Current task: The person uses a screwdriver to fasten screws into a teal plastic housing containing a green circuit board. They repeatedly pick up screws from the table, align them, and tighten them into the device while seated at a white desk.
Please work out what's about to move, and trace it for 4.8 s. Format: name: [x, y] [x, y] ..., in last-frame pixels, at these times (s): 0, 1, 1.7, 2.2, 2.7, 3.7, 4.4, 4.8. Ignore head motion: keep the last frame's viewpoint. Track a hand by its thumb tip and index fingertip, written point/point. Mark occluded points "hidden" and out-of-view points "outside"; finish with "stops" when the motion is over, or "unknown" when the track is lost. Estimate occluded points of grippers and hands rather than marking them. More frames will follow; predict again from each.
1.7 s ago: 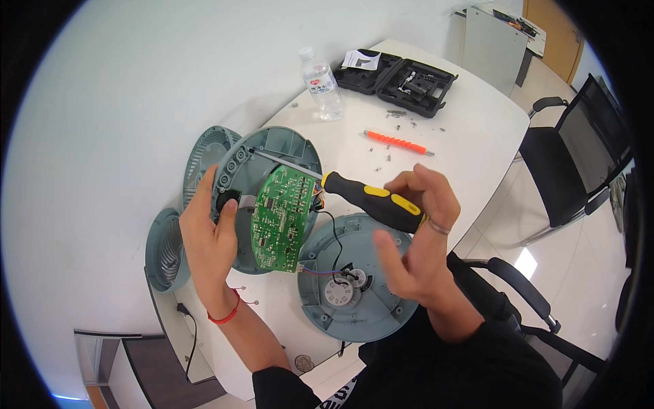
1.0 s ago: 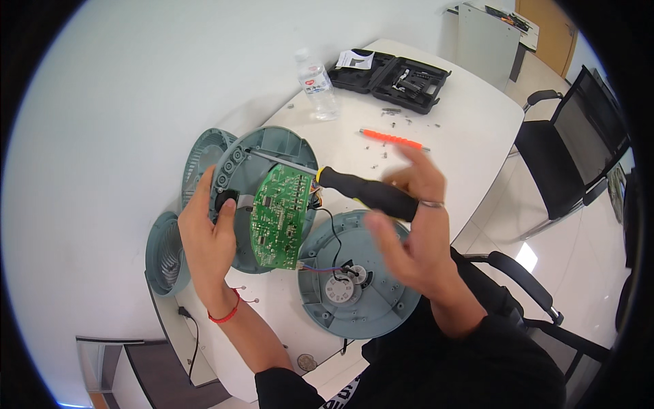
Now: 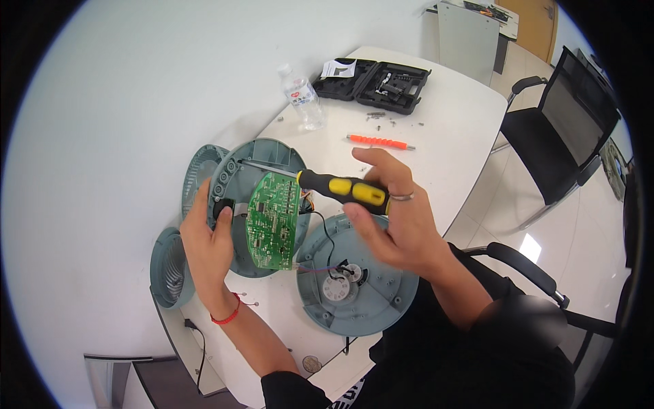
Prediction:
black and yellow screwdriver: [322, 183] [319, 190] [313, 193] [323, 192] [431, 139] [337, 154] [387, 179] [390, 189]
teal housing with green circuit board: [259, 208] [260, 208] [260, 208] [262, 207] [261, 207] [260, 209] [276, 198] [276, 198]
left hand: [224, 209]/[211, 180] [225, 208]/[212, 178] [224, 208]/[212, 177] [224, 206]/[212, 175] [220, 213]/[204, 187] [267, 254]/[250, 251] [313, 335]/[284, 323] [476, 336]/[495, 320]
right hand: [352, 206]/[364, 148] [346, 209]/[351, 162] [341, 209]/[341, 177] [335, 204]/[350, 185] [458, 195]/[470, 158] [328, 180]/[336, 176] [396, 205]/[401, 187] [391, 220]/[397, 187]

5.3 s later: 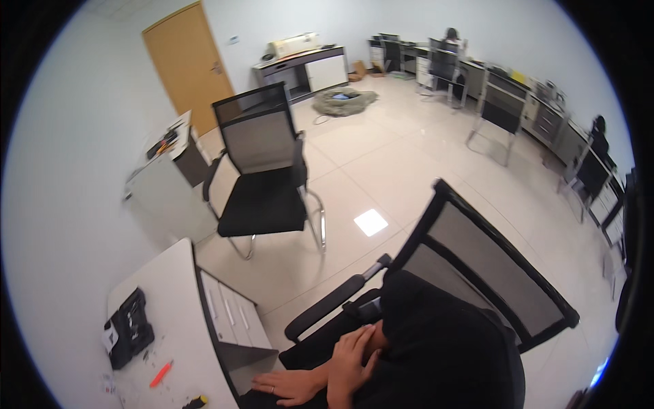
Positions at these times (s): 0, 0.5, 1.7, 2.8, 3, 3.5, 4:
left hand: [377, 351]/[369, 329] [384, 357]/[375, 332] [351, 356]/[346, 346] [372, 355]/[366, 355] [375, 348]/[369, 348] [367, 350]/[363, 358] [365, 352]/[362, 359]
right hand: [290, 389]/[269, 370] [325, 342]/[314, 317] [339, 258]/[336, 235] outside stops

